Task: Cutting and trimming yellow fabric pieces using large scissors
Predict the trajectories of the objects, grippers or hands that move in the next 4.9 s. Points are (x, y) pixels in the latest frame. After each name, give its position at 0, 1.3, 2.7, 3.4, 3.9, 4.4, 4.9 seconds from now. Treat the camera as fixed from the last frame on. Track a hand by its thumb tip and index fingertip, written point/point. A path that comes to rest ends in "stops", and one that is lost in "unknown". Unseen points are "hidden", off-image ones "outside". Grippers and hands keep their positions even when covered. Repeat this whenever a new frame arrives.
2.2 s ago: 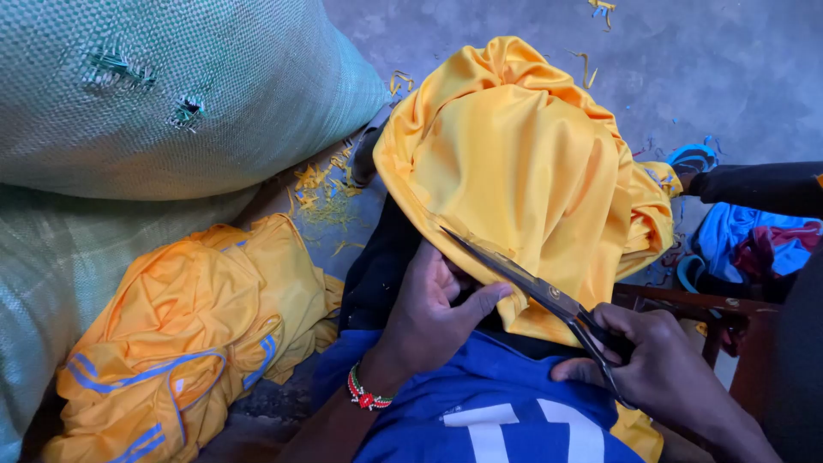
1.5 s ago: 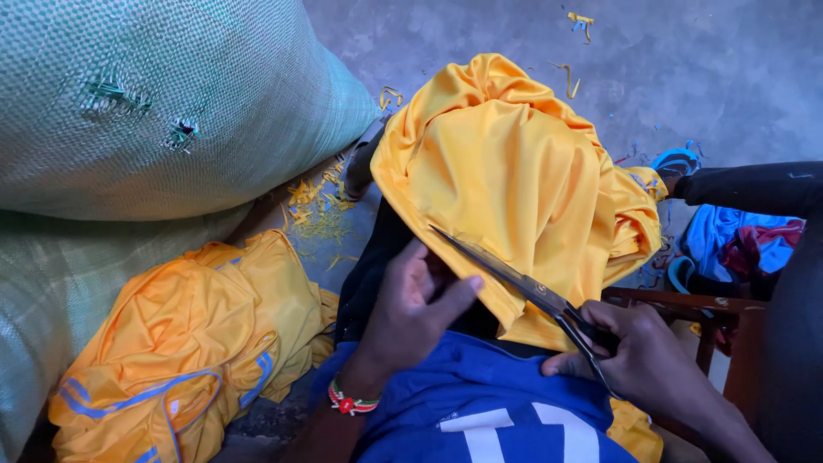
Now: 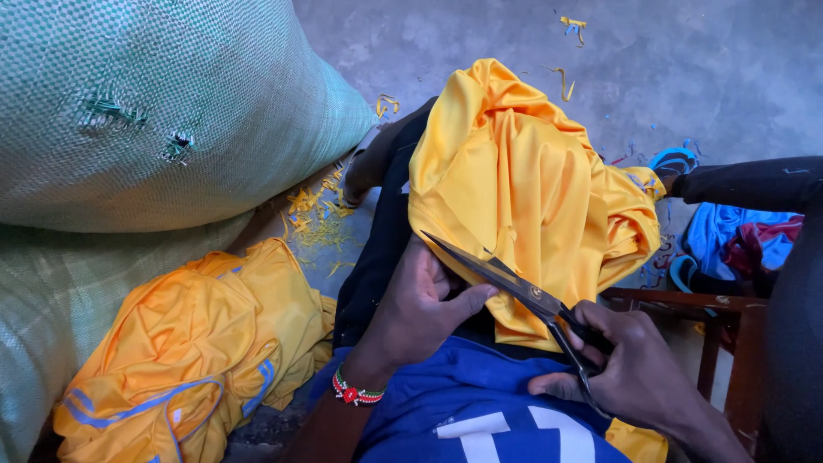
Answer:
large black-handled scissors: (538, 298) (553, 298) (546, 294) (542, 293) (536, 276) (544, 261) (538, 246)
yellow jersey with blue stripes: (512, 203) (520, 202) (526, 201) (524, 200) (524, 197) (501, 194) (498, 193)
left hand: (496, 287)/(472, 224) (500, 282)/(481, 215) (507, 276)/(483, 205) (501, 272)/(480, 211) (509, 276)/(480, 209) (445, 238)/(419, 182) (441, 191)/(454, 184)
right hand: (526, 388)/(595, 358) (541, 372)/(605, 357) (527, 385)/(586, 358) (530, 373)/(605, 351) (522, 363)/(599, 338) (528, 330)/(592, 324) (523, 307)/(579, 308)

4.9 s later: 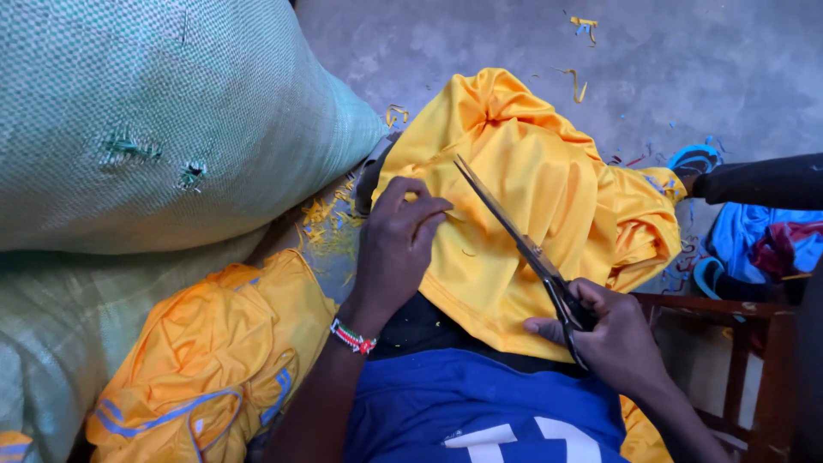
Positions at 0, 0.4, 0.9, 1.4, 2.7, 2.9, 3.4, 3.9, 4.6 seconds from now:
large black-handled scissors: (540, 262) (536, 246) (541, 241) (544, 232) (521, 161) (525, 138) (551, 66) (514, 44) (572, 63)
yellow jersey with blue stripes: (499, 208) (490, 207) (489, 198) (482, 184) (467, 154) (461, 149) (460, 117) (449, 111) (471, 91)
left hand: (438, 212)/(451, 205) (296, 203)/(296, 199) (379, 190)/(391, 185) (386, 230)/(382, 213) (434, 205)/(438, 245) (461, 215)/(448, 232) (436, 143)/(445, 166) (480, 126)/(464, 132) (517, 130)/(492, 100)
right hand: (526, 325)/(582, 326) (528, 311)/(581, 315) (529, 300)/(578, 307) (532, 290)/(579, 299) (507, 228)/(531, 227) (499, 213)/(523, 209) (497, 142)/(533, 148) (483, 116)/(505, 114) (529, 148)/(562, 141)

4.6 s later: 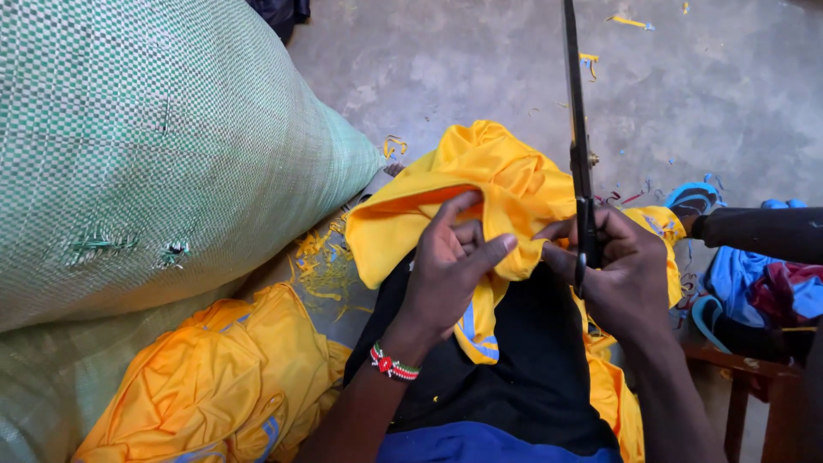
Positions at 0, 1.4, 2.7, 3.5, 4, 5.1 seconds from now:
large black-handled scissors: (581, 165) (574, 353) (564, 341) (560, 348) stops
yellow jersey with blue stripes: (473, 195) (473, 253) stops
left hand: (522, 236)/(495, 192) (489, 340)/(468, 293) (497, 341)/(466, 291) (496, 349)/(471, 301) (499, 347)/(469, 290) (495, 348)/(471, 303)
right hand: (534, 248)/(570, 242) (585, 443)/(647, 413) (580, 433)/(634, 400) (575, 448)/(635, 403) (570, 449)/(632, 403) (569, 462)/(631, 401)

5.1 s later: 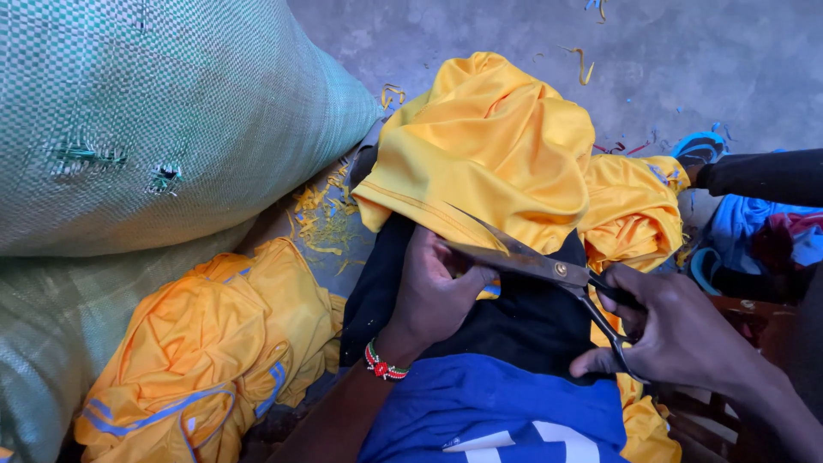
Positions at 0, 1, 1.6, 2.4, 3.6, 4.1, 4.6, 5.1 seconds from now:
large black-handled scissors: (561, 271) (556, 269) (562, 278) (552, 286) (547, 287) (537, 290) (541, 292) (546, 288)
yellow jersey with blue stripes: (481, 154) (477, 156) (479, 159) (477, 170) (474, 172) (470, 175) (474, 173) (477, 178)
left hand: (501, 265)/(477, 221) (509, 264)/(476, 219) (485, 261)/(475, 224) (505, 290)/(475, 232) (485, 281)/(474, 231) (465, 274)/(449, 210) (489, 287)/(448, 207) (496, 288)/(475, 252)
right hand: (571, 375)/(633, 316) (563, 363)/(633, 313) (558, 368)/(620, 331) (557, 383)/(623, 337) (545, 371)/(611, 346) (533, 388)/(601, 343) (547, 392)/(608, 344) (547, 374)/(600, 348)

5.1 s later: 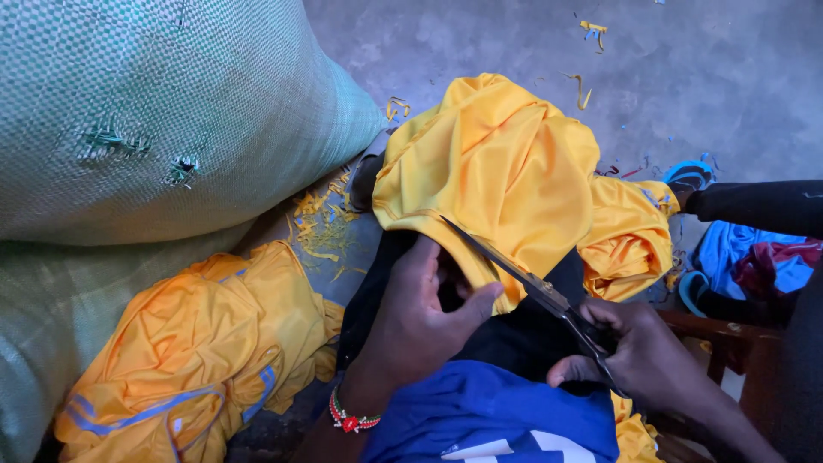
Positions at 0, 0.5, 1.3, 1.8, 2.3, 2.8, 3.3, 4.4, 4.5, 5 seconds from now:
large black-handled scissors: (545, 293) (538, 296) (534, 295) (536, 294) (525, 294) (523, 290) (523, 289) (487, 372) stops
yellow jersey with blue stripes: (489, 180) (487, 179) (485, 181) (484, 184) (488, 184) (490, 182) (490, 180) (508, 225) (510, 232) (587, 172)
left hand: (503, 287)/(483, 251) (498, 278)/(467, 217) (483, 275)/(458, 205) (495, 278)/(463, 206) (467, 266)/(440, 195) (481, 278)/(449, 197) (488, 276)/(447, 189) (421, 264)/(454, 240) (418, 251)/(445, 242) (537, 110)/(525, 119)
right hand: (545, 377)/(596, 353) (534, 398)/(598, 349) (531, 402)/(590, 350) (528, 381)/(591, 346) (515, 393)/(582, 346) (509, 399)/(574, 340) (511, 390)/(572, 345) (542, 445)/(554, 412) (524, 426)/(522, 382) (762, 168)/(760, 133)

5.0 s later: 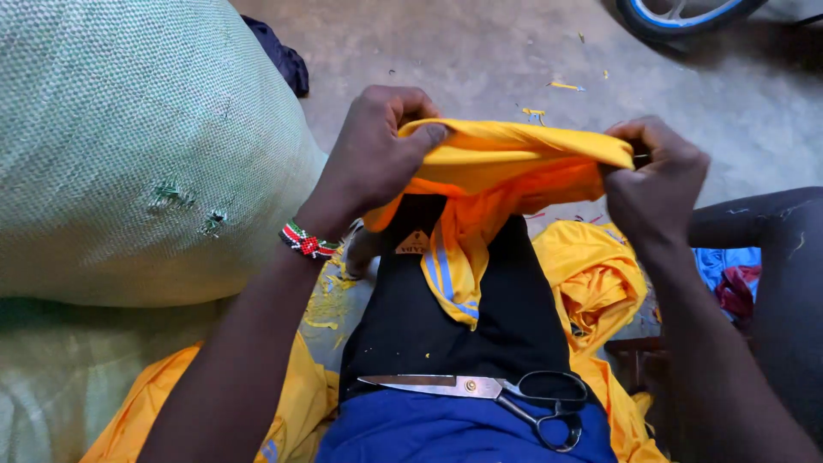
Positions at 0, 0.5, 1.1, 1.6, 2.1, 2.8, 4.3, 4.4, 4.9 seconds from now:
yellow jersey with blue stripes: (499, 174) (452, 134) (453, 240) (454, 229) (428, 220) hidden outside outside outside
left hand: (447, 130)/(443, 138) (407, 14)/(418, 47) (268, 277)/(270, 290) (473, 219)/(488, 197) (280, 279)/(287, 275) (330, 311)/(307, 295) outside (202, 410)/(182, 420) (424, 163)/(418, 147)
right hand: (616, 160)/(605, 138) (441, 260)/(452, 210) (698, 261)/(708, 230) (511, 260)/(514, 217) (509, 234)/(526, 202) unknown

